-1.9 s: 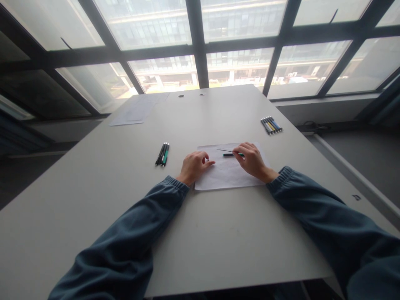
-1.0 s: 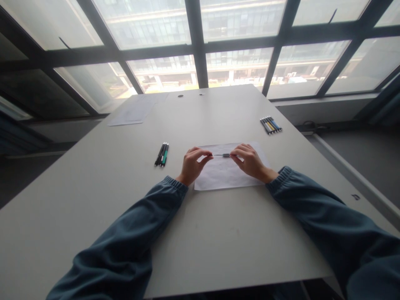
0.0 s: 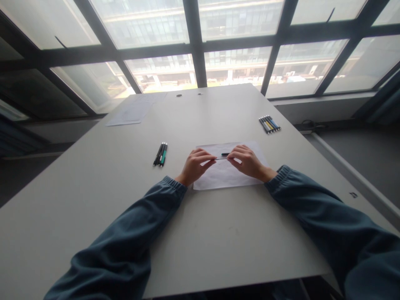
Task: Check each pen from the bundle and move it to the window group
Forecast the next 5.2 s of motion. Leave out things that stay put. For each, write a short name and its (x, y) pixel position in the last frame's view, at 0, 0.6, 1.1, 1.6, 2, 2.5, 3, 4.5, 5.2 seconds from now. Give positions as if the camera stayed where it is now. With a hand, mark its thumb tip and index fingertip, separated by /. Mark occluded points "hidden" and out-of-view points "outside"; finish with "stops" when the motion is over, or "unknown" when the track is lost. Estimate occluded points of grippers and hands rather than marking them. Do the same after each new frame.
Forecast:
green pen with black grip: (226, 155) (226, 155) (233, 154) (236, 148) (239, 144) (235, 147) (227, 155) (226, 158) (226, 159)
thin pen refill: (222, 158) (221, 155) (221, 153) (216, 147) (214, 146) (216, 149) hidden hidden hidden
left hand: (217, 161)/(217, 159) (213, 157)/(213, 158) (212, 155)/(212, 157) (208, 151)/(209, 153) (207, 151)/(207, 152) (208, 152)/(209, 153) (213, 157)/(213, 159) (216, 161)/(213, 158) (216, 160)/(215, 158)
right hand: (228, 158)/(228, 162) (246, 143)/(240, 133) (233, 153)/(231, 152) (238, 149)/(235, 149) (242, 145)/(239, 144) (239, 148)/(236, 148) (230, 155)/(228, 156) (228, 161)/(226, 161) (227, 161)/(225, 162)

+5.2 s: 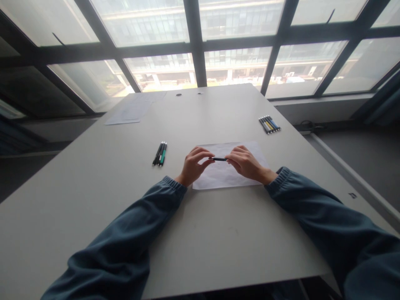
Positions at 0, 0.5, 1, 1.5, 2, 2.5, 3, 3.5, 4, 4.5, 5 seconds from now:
green pen with black grip: (226, 159) (226, 158) (226, 158) (226, 158) (226, 158) (226, 158) (226, 158) (226, 157) (226, 158) (227, 159) (226, 150)
left hand: (215, 160)/(214, 158) (210, 155)/(208, 160) (213, 157)/(208, 163) (213, 159)/(213, 158) (212, 156)/(209, 163) (214, 158)/(210, 162) (215, 159)/(214, 158) (211, 156)/(212, 159) (214, 159)/(212, 161) (215, 160)/(214, 160) (211, 155)/(210, 155)
right hand: (227, 161)/(225, 163) (227, 160)/(226, 161) (227, 160)/(226, 161) (228, 159)/(227, 160) (227, 160)/(227, 161) (227, 160)/(226, 161) (227, 160)/(226, 161) (227, 159)/(226, 160) (227, 160)/(225, 160) (228, 160)/(225, 161) (232, 149)/(233, 144)

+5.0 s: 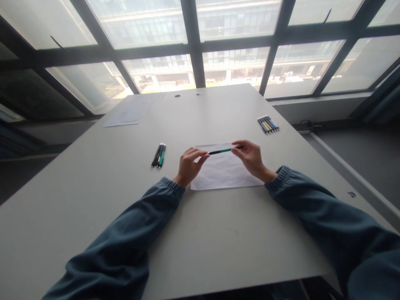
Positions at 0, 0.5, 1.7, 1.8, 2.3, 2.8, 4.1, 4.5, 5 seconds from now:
green pen with black grip: (225, 150) (240, 151) (242, 150) (241, 153) (237, 157) (236, 157) (233, 158) (226, 150) (218, 148)
left hand: (210, 155)/(209, 155) (207, 154)/(210, 156) (211, 162)/(214, 155) (211, 162)/(214, 155) (211, 162)/(214, 155) (211, 162)/(214, 155) (216, 163)/(216, 162) (212, 156)/(211, 156) (204, 150)/(204, 149)
right hand: (231, 149)/(232, 144) (244, 135)/(242, 139) (231, 148)/(233, 151) (228, 151)/(230, 154) (222, 164)/(228, 165) (223, 165)/(228, 166) (225, 159)/(223, 159) (242, 138)/(229, 147) (234, 146)/(232, 146)

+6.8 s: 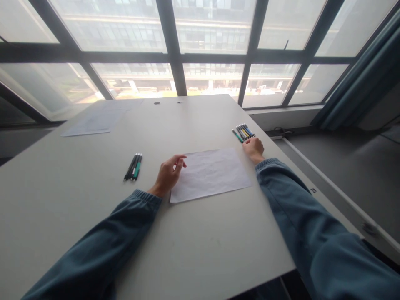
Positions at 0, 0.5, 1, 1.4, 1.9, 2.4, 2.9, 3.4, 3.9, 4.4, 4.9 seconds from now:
left hand: (183, 159)/(187, 158) (184, 159)/(187, 158) (185, 161)/(188, 159) (185, 161)/(188, 159) (185, 162)/(189, 159) (186, 162)/(189, 161) (187, 167)/(191, 162) (188, 170)/(192, 165) (184, 166)/(187, 161) (133, 157)/(135, 156) (135, 162)/(135, 159)
right hand: (245, 144)/(245, 144) (243, 141)/(243, 142) (242, 141)/(243, 142) (247, 142)/(247, 143) (243, 141)/(245, 143) (243, 141)/(244, 143) (227, 143)/(227, 150) (214, 163)/(212, 164) stops

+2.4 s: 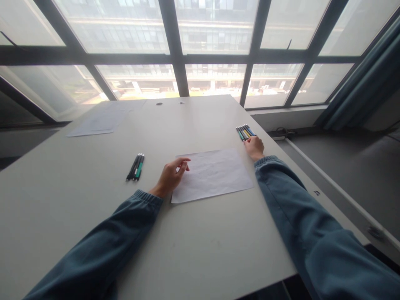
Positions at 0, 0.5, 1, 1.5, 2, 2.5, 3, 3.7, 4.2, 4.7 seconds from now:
black pen: (132, 167) (132, 167) (132, 167) (132, 167) (132, 167) (132, 169) (130, 158) (194, 163) (202, 164) (201, 164)
left hand: (187, 163)/(190, 161) (188, 167)/(192, 163) (189, 170)/(193, 166) (185, 167)/(188, 162) (135, 157)/(137, 156) (137, 162)/(137, 159) (137, 152)/(136, 148) (192, 166)/(189, 161) (190, 169)/(193, 165) (190, 168)/(191, 168)
right hand: (245, 142)/(246, 143) (228, 144)/(229, 151) (215, 163)/(213, 165) (216, 163)/(214, 165) (216, 164)/(214, 165) (216, 164)/(215, 165) (216, 164)/(214, 164) (210, 160)/(209, 163) (216, 159)/(217, 166) (215, 161)/(216, 164)

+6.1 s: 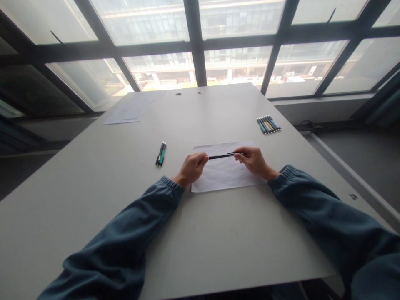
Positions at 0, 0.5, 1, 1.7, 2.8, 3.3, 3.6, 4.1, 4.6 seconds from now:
left hand: (208, 157)/(204, 165) (209, 157)/(202, 166) (206, 153)/(207, 165) (210, 154)/(209, 154) stops

